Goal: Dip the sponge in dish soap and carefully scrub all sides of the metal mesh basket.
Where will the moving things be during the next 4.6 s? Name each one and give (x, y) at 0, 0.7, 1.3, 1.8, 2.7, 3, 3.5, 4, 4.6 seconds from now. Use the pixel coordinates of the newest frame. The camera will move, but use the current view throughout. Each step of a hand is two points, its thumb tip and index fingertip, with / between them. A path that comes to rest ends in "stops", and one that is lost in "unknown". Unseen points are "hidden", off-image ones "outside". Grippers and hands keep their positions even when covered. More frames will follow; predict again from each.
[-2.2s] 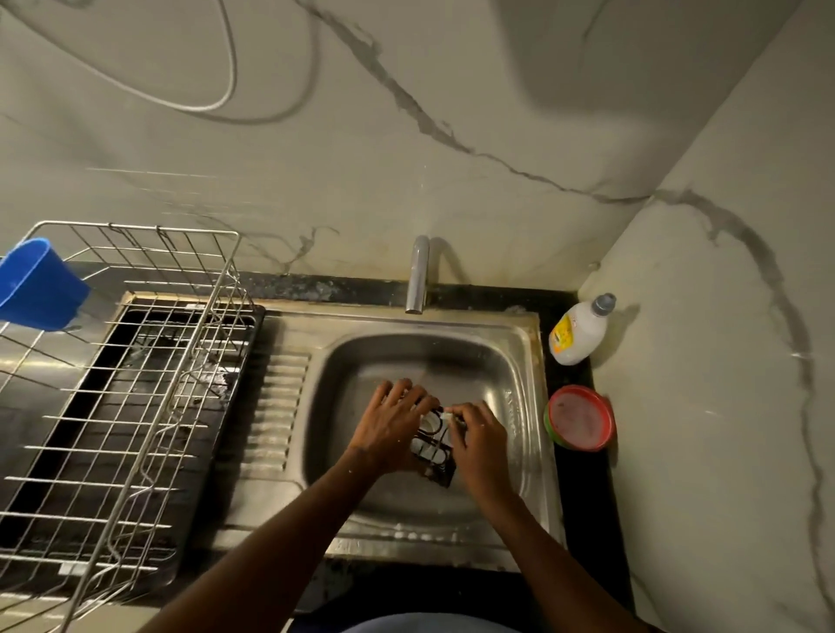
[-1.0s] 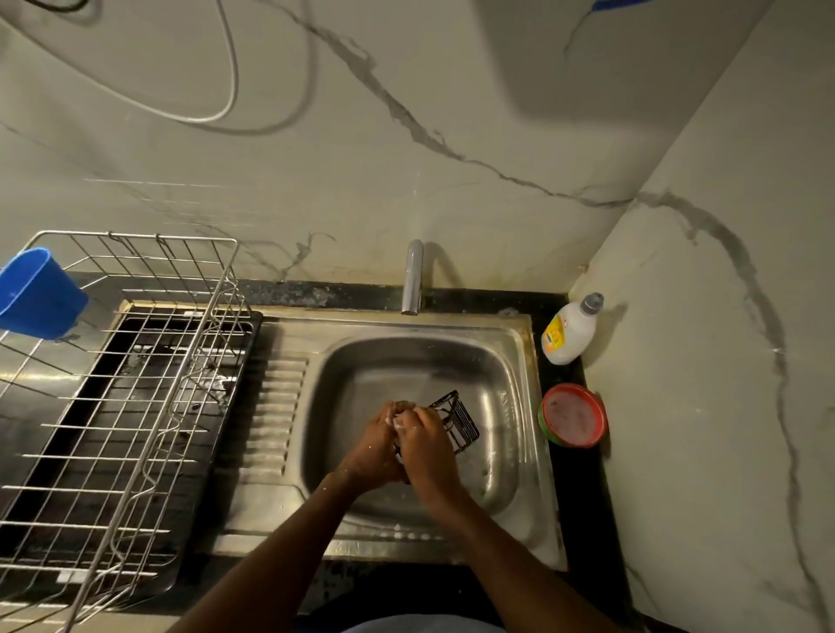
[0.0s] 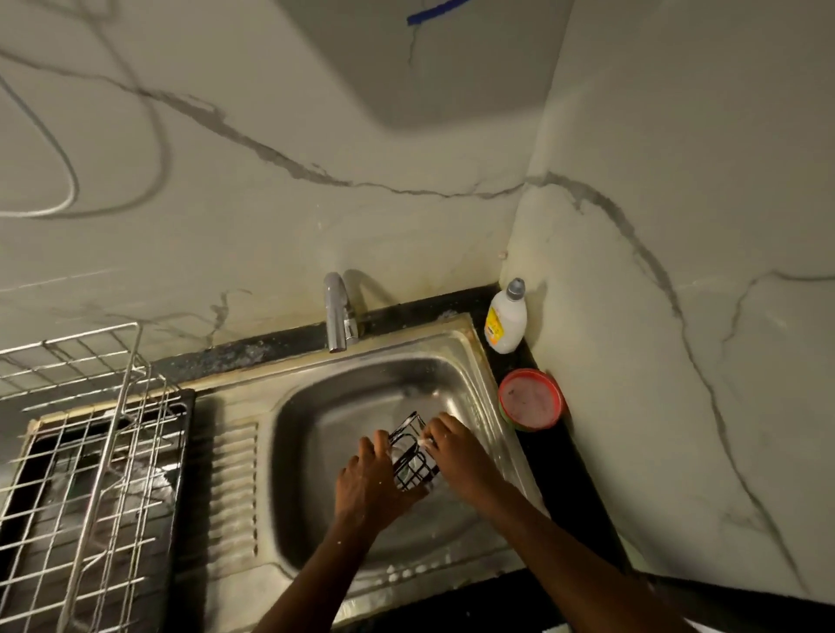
black metal mesh basket: (406, 459) (412, 454) (408, 452) (385, 481) (367, 489) stops
small green sponge: (425, 444) (528, 396) (466, 420) (406, 443) (361, 453) (376, 455) (370, 484) (386, 460) (373, 456)
left hand: (435, 485)/(386, 438) (434, 482)/(384, 417) (438, 473)/(401, 435) (354, 462)/(371, 490) (332, 449)/(353, 481) (336, 454)/(352, 481) (331, 453)/(344, 480) (334, 453)/(353, 480) (335, 454)/(355, 480)
right hand: (423, 440)/(426, 436) (523, 396)/(535, 383) (518, 398)/(517, 397) (414, 437)/(414, 435) (361, 447)/(364, 452) (383, 451)/(378, 450) (380, 485)/(367, 469) (394, 451)/(388, 444) (376, 462)/(383, 459)

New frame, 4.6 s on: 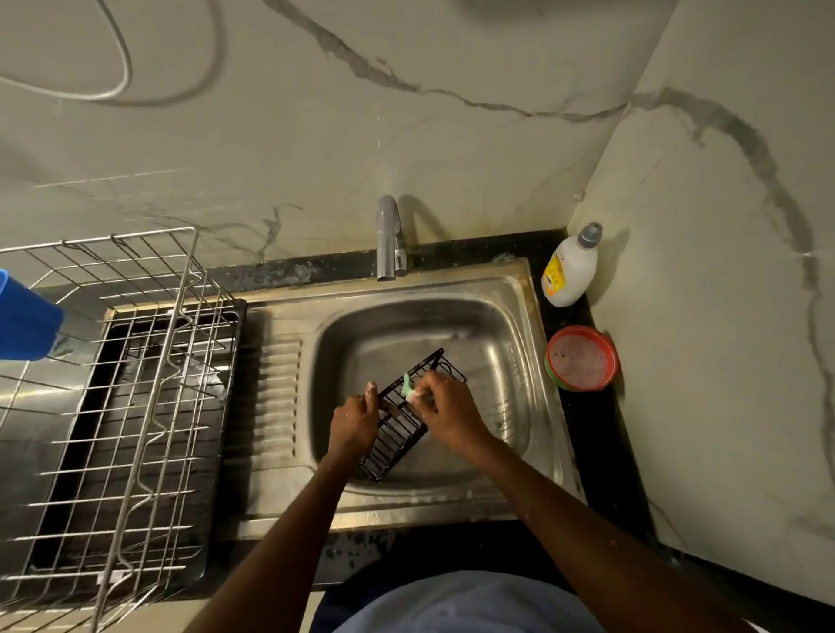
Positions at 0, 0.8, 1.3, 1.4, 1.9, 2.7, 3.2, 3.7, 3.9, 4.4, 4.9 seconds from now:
small green sponge: (410, 389) (415, 384) (388, 416) (406, 394) (419, 377) (387, 417) (396, 424) (407, 410) (429, 384) (437, 385) (420, 368)
left hand: (373, 382)/(389, 409) (377, 381)/(381, 414) (375, 383)/(380, 417) (373, 381)/(383, 414) (365, 377)/(383, 409) (365, 379)/(378, 413) (365, 379)/(375, 413) (364, 379)/(370, 407) (373, 383)/(381, 399) (396, 380)/(390, 414) (380, 393)/(376, 429)
right hand: (412, 395)/(419, 394) (421, 378)/(417, 381) (391, 421)/(387, 412) (411, 396)/(407, 391) (422, 377)/(420, 371) (397, 417)/(395, 413) (402, 429)/(401, 421) (409, 406)/(408, 403) (434, 382)/(433, 378) (442, 383)/(440, 378) (428, 365)/(426, 358)

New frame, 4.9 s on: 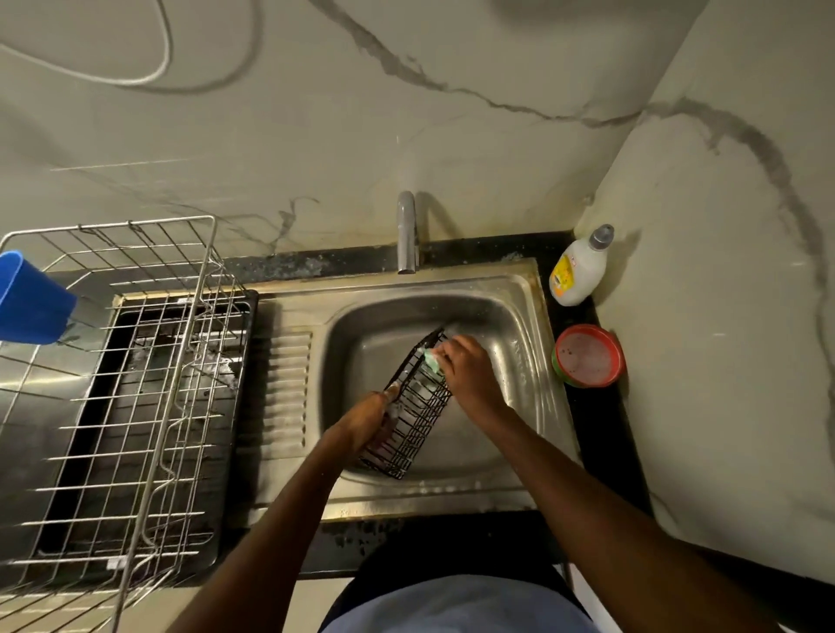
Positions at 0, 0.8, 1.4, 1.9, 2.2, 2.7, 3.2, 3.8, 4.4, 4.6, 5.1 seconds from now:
black metal mesh basket: (410, 406) (406, 416) (402, 413) (406, 405) (411, 405) (409, 408) (410, 413) (408, 414) (415, 420) (401, 421) (423, 399)
small green sponge: (433, 362) (413, 382) (426, 402) (401, 441) (464, 351) (458, 370) (461, 347) (453, 345) (494, 346) (508, 347) (543, 347)
left hand: (393, 385)/(390, 419) (392, 397)/(385, 417) (393, 395)/(382, 421) (388, 389)/(386, 414) (385, 383)/(380, 411) (387, 383)/(385, 413) (387, 393)/(383, 422) (398, 369)/(407, 402) (412, 387)/(414, 403) (419, 403)/(417, 409) (420, 400)/(424, 399)
right hand: (440, 358)/(439, 351) (418, 388)/(419, 382) (430, 401)/(430, 396) (395, 449)/(396, 446) (475, 349)/(473, 345) (467, 375)/(463, 369) (463, 349)/(463, 335) (454, 345)/(454, 338) (563, 338)/(572, 348) (563, 352)/(570, 345) (544, 357)/(544, 344)

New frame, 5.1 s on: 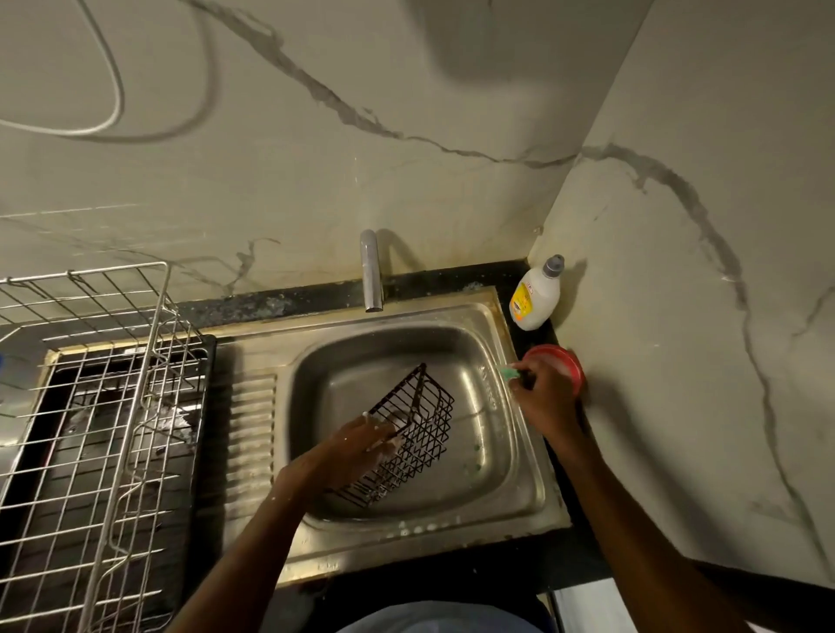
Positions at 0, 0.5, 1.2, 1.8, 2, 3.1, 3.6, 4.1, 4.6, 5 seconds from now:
black metal mesh basket: (398, 436) (389, 441) (388, 454) (385, 444) (383, 442) (370, 434) (367, 429) (374, 428) (386, 426) (402, 422)
small green sponge: (510, 373) (407, 414) (394, 403) (372, 418) (405, 436) (340, 425) (336, 437) (351, 445) (389, 455) (405, 439)
left hand: (395, 438)/(399, 436) (360, 414)/(389, 442) (363, 434)/(379, 450) (364, 414)/(383, 435) (364, 412)/(384, 421) (338, 431)/(351, 438) (330, 439)/(347, 440) (338, 435)/(350, 453) (362, 416)/(362, 411) (392, 401)/(385, 405)
right hand: (512, 382)/(510, 370) (406, 418)/(405, 406) (390, 402)/(387, 398) (373, 425)/(375, 418) (405, 443)/(408, 438) (349, 435)/(349, 434) (347, 448)/(343, 448) (361, 452)/(357, 452) (398, 451)/(394, 449) (411, 453)/(404, 444)

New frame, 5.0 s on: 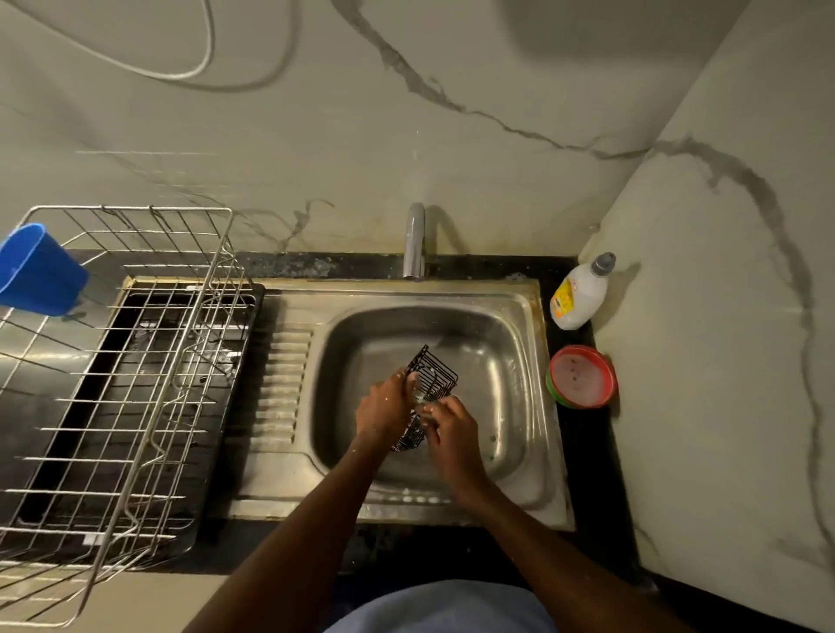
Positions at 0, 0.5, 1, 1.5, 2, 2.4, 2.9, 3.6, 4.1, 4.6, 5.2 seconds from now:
black metal mesh basket: (421, 394) (414, 388) (409, 388) (410, 394) (411, 397) (406, 412) (406, 412) (410, 415) (412, 419) (406, 429) (408, 412)
small green sponge: (421, 410) (419, 415) (413, 406) (429, 369) (412, 414) (413, 377) (426, 374) (449, 375) (448, 384) (429, 404) (449, 394)
left hand: (415, 372)/(408, 376) (400, 354)/(399, 389) (394, 356)/(385, 393) (397, 359)/(383, 393) (405, 367)/(394, 380) (401, 375)/(394, 394) (395, 378)/(385, 411) (399, 382)/(388, 401) (403, 385)/(394, 398) (391, 397)/(388, 412) (404, 404)/(418, 398)
right hand: (425, 424)/(420, 415) (422, 423)/(421, 420) (413, 412)/(413, 413) (436, 365)/(432, 364) (419, 411)/(414, 407) (417, 380)/(413, 375) (431, 368)/(426, 365) (455, 373)/(453, 367) (459, 378)/(457, 375) (435, 404)/(429, 400) (460, 394)/(454, 387)

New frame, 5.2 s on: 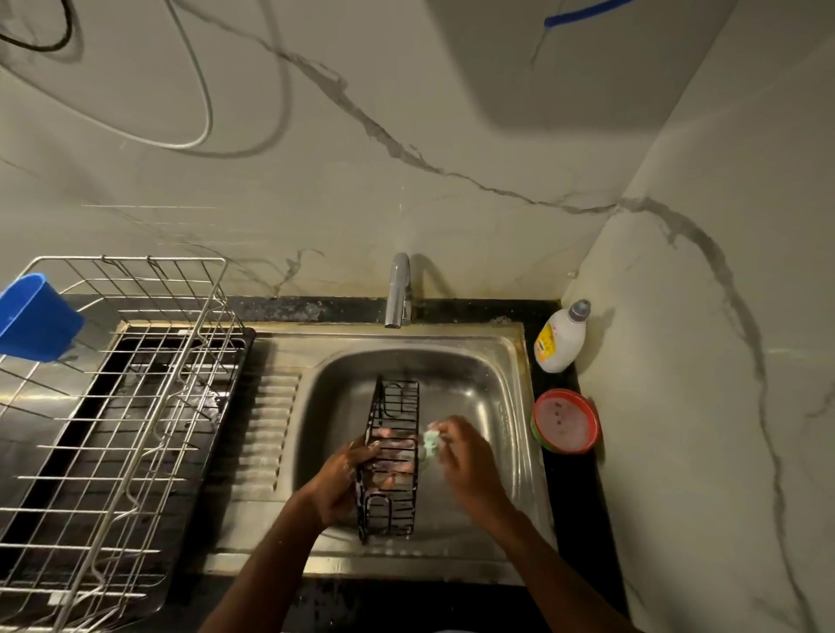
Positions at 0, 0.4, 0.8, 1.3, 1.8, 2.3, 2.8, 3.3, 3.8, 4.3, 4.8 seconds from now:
black metal mesh basket: (390, 459) (390, 446) (396, 443) (394, 442) (394, 431) (405, 435) (411, 450) (423, 453) (415, 449) (407, 459) (375, 465)
small green sponge: (432, 441) (561, 420) (536, 415) (500, 408) (410, 430) (389, 441) (400, 435) (400, 400) (412, 421) (417, 392) (410, 413)
left hand: (386, 452)/(401, 445) (379, 427)/(390, 457) (376, 425)/(404, 450) (360, 422)/(402, 432) (372, 429)/(404, 437) (377, 424)/(413, 445) (394, 442)/(404, 447) (406, 443)/(418, 451) (398, 439)/(416, 449) (397, 441)/(415, 464) (366, 450)/(389, 470)
right hand: (443, 440)/(436, 434) (558, 423)/(570, 413) (551, 425)/(551, 416) (503, 420)/(500, 404) (415, 434)/(412, 426) (393, 444)/(390, 436) (404, 427)/(402, 424) (408, 404)/(404, 389) (415, 419)/(413, 417) (427, 402)/(422, 398) (413, 404)/(414, 397)

